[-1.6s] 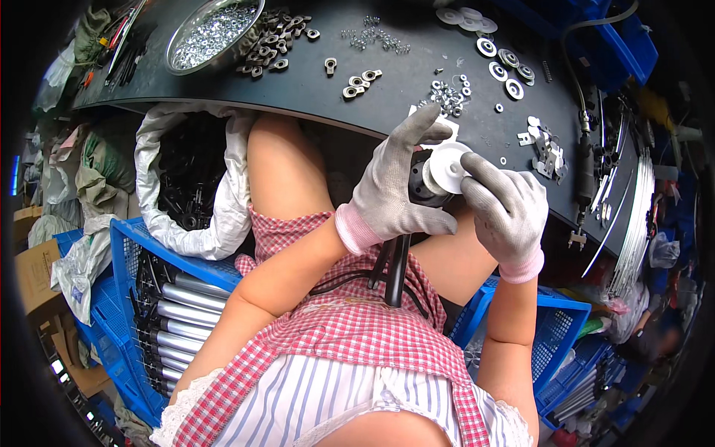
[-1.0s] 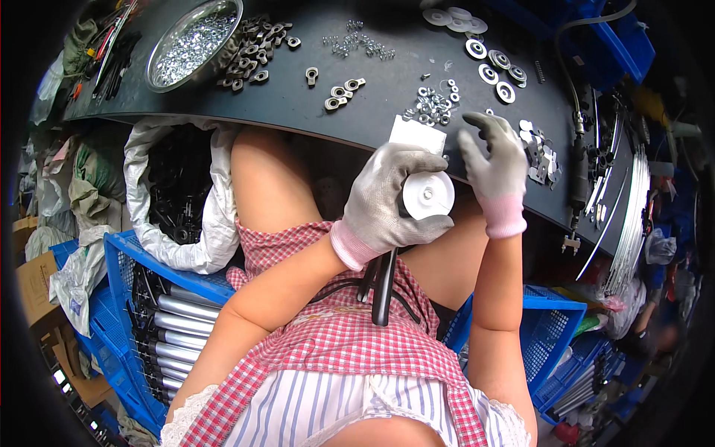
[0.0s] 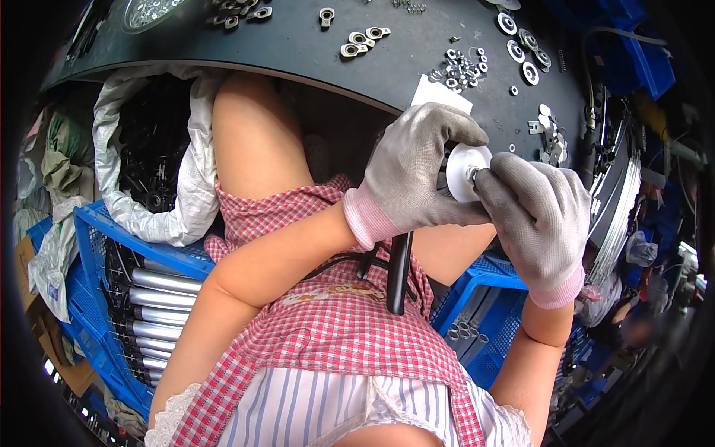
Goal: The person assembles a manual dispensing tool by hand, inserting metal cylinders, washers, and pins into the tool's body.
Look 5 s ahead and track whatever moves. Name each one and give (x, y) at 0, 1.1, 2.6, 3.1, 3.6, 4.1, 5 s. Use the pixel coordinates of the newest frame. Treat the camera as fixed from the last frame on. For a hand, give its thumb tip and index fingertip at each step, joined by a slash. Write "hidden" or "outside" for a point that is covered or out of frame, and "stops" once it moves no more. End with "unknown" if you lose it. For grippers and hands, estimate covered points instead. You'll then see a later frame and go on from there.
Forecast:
black caulking gun frame with plunger rod: (430, 196) (423, 179) (500, 304) (602, 337) (522, 247) (503, 367) (428, 207)
white plunger disc: (468, 173) (457, 158) (535, 335) (624, 355) (664, 306) (655, 280) (632, 235)
small steel nut: (475, 174) (458, 158) hidden hidden hidden hidden hidden
left hand: (491, 210)/(472, 141) (438, 195)/(446, 106) (451, 320)/(510, 292) (423, 290)/(421, 289) (489, 246)/(470, 244) (420, 256)/(400, 255) (380, 228)/(363, 244)
right hand: (489, 197)/(490, 176) (571, 219)/(523, 143) (510, 286)/(503, 263) (565, 321)/(563, 319) (454, 274)/(482, 276) (564, 411)/(583, 389) (477, 399)/(480, 404)

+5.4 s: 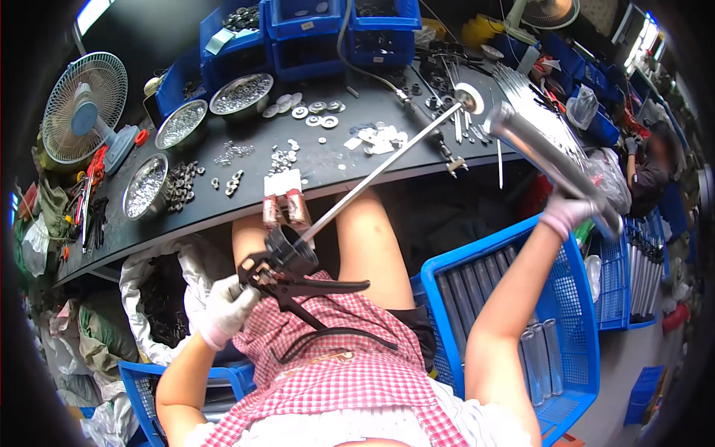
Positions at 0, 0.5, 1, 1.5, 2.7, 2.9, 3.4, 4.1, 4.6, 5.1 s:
black caulking gun frame with plunger rod: (279, 266) (288, 247) (316, 245) (322, 256) (87, 248) hidden hidden hidden (163, 290) (195, 313)
aluminium barrel tube: (553, 165) (423, 154) (439, 173) (448, 183) hidden hidden hidden hidden (166, 166) (292, 193)
black ribbed end cap: hidden hidden hidden hidden hidden hidden hidden hidden (417, 240) (404, 200)
left hand: (252, 288)/(254, 300) (264, 279)/(267, 265) (289, 250)/(284, 271) (297, 255)/(315, 281) (99, 220)/(80, 206) (135, 197)/(113, 186) (195, 163)/(174, 150) (181, 183)/(161, 163) (163, 278)/(143, 241) (203, 305)/(185, 270)
right hand: (606, 193)/(593, 172) (504, 92)/(469, 83) (390, 228)/(345, 180) (391, 253)/(347, 200) (433, 244)/(434, 245) (427, 214)/(429, 214) (438, 219)/(440, 216) (426, 255)/(429, 249) (420, 254)/(413, 229) (404, 190)/(402, 181)

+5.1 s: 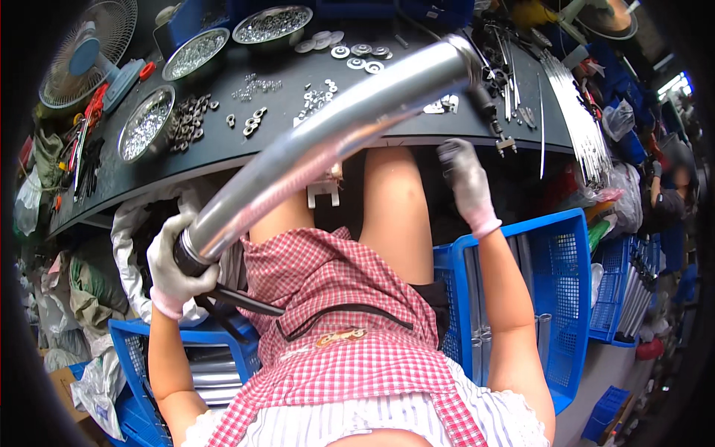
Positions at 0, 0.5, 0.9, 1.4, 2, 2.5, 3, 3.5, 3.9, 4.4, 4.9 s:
black caulking gun frame with plunger rod: (199, 270) (185, 271) (176, 258) (202, 264) (190, 256) (203, 233) (194, 241) (189, 241) (141, 290) (136, 400) (156, 407)
aluminium barrel tube: (330, 136) (357, 195) (384, 217) (359, 229) (354, 231) (367, 226) (377, 219) (405, 208) (230, 269) (197, 391) (216, 396)
black ribbed end cap: (449, 165) (513, 160) (551, 200) (522, 211) (484, 223) (485, 214) (519, 202) (550, 199) (424, 240) (260, 373) (269, 388)
left hand: (208, 261)/(189, 219) (199, 268)/(194, 222) (193, 267)/(207, 221) (225, 267)/(237, 209) (216, 267)/(223, 215) (220, 261)/(223, 211) (205, 277)/(219, 221) (214, 246)/(196, 204) (151, 278)/(124, 270) (142, 393)/(146, 402) (171, 404)/(169, 411)
right hand: (454, 155)/(447, 144) (509, 197)/(503, 118) (520, 232)/(562, 183) (553, 204)/(500, 175) (489, 234)/(469, 200) (489, 221)/(475, 183) (510, 249)/(501, 161) (522, 236)/(545, 159) (468, 283)/(405, 157) (274, 399)/(242, 404) (243, 347)/(213, 349)

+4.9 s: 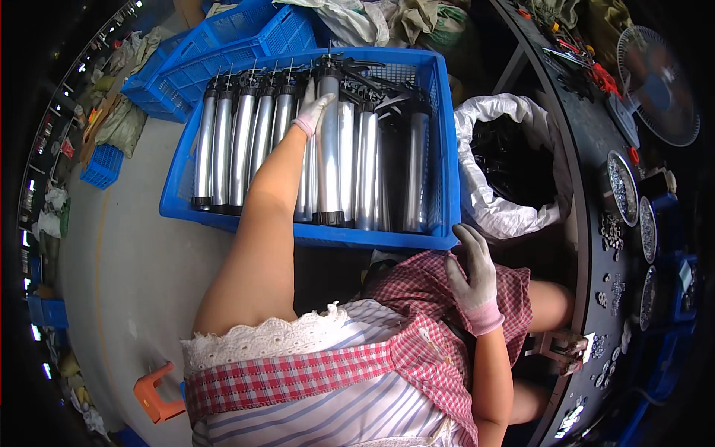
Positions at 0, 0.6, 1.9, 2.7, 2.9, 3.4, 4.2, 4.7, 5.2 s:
black caulking gun frame: hidden hidden (579, 266) (542, 212) (560, 220) (644, 307) (631, 364) (626, 368) (615, 368)
small coil spring: hidden hidden hidden hidden hidden (630, 351) (613, 383) (612, 384) (600, 382)
left hand: (332, 92)/(317, 82) (364, 100)/(352, 72) (576, 294)/(567, 287) (528, 208)/(542, 202) (547, 211)/(560, 214) (637, 315)/(641, 312) (611, 375)/(622, 370) (610, 376)/(619, 372) (600, 375)/(605, 372)
right hand: (450, 261)/(459, 228) (475, 293)/(483, 268) (560, 297)/(549, 292) (627, 292)/(626, 290) (609, 275)/(614, 276) (628, 351)/(635, 351) (611, 386)/(613, 387) (610, 392)/(609, 392) (595, 390)/(597, 388)

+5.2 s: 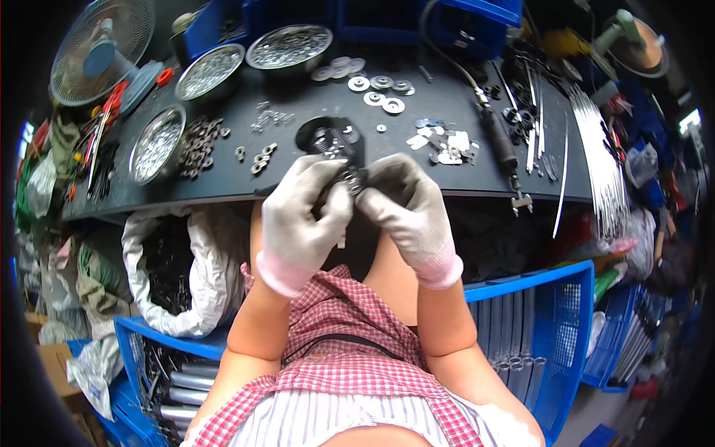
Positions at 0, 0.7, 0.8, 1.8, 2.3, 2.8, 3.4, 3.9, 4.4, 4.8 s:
black caulking gun frame: (334, 148) (291, 169) (302, 167) (298, 153) (302, 152) (210, 252) (200, 236) (279, 204) (294, 214) (321, 194)
small coil spring: (353, 181) (303, 197) (313, 196) hidden hidden hidden hidden hidden hidden hidden
flat metal release plate: hidden hidden hidden (320, 213) (319, 186) (227, 268) (214, 251) (295, 232) (308, 243) (324, 228)
left hand: (338, 188)/(339, 170) (294, 202)/(301, 188) (297, 200)/(304, 186) (304, 181)/(311, 168) (307, 181)/(316, 166) (236, 287)/(219, 258) (222, 267)/(191, 244) (292, 243)/(274, 192) (304, 255)/(287, 196) (308, 240)/(305, 185)
right hand: (363, 194)/(364, 181) (505, 148)/(505, 138) (500, 150)/(495, 137) (319, 215)/(320, 206) (317, 189)/(335, 179) (298, 153)/(285, 142) (308, 146)/(300, 142) (301, 203)/(298, 190) (313, 225)/(307, 204) (389, 175)/(383, 167)

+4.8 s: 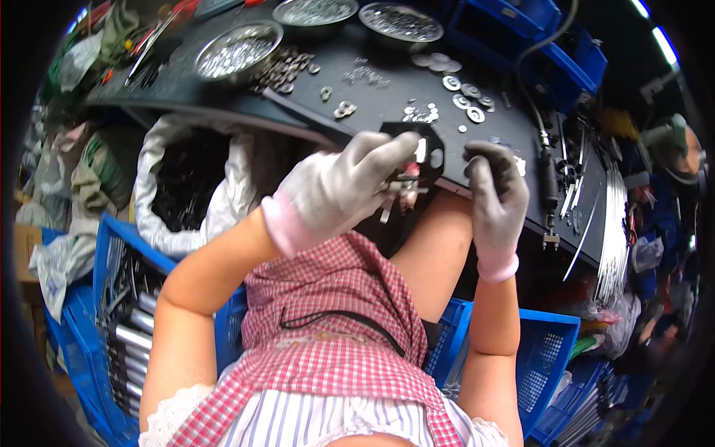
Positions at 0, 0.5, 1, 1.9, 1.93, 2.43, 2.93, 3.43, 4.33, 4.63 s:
black caulking gun frame: (411, 154) (294, 154) (431, 153) (434, 202) (436, 207) (426, 203) (417, 207) (410, 207) (395, 225) (390, 220)
flat metal release plate: (402, 186) (389, 166) (371, 142) (395, 192) (398, 196) (390, 194) (380, 196) (375, 195) (359, 211) (352, 204)
small metal bushing: hidden hidden (438, 157) (437, 209) (439, 214) (429, 207) (422, 210) (413, 206) (394, 230) hidden
long steel rod: (584, 232) (582, 223) (575, 215) (530, 248) (531, 249) (522, 266) (508, 270) (506, 265) (484, 289) (477, 248)
left hand: (372, 195)/(409, 137) (286, 191)/(293, 142) (347, 202)/(371, 147) (368, 195)/(425, 185) (372, 196)/(428, 188) (375, 192)/(428, 200) (360, 187)/(413, 209) (360, 190)/(412, 217) (348, 189)/(399, 229) (333, 192)/(391, 209)
right hand: (473, 159)/(469, 151) (576, 232)/(585, 239) (592, 219)/(587, 207) (537, 235)/(529, 238) (537, 237)/(529, 239) (521, 247)/(526, 198) (482, 245)/(485, 228) (470, 252)/(462, 259) (449, 265)/(441, 274) (466, 239)/(432, 234)

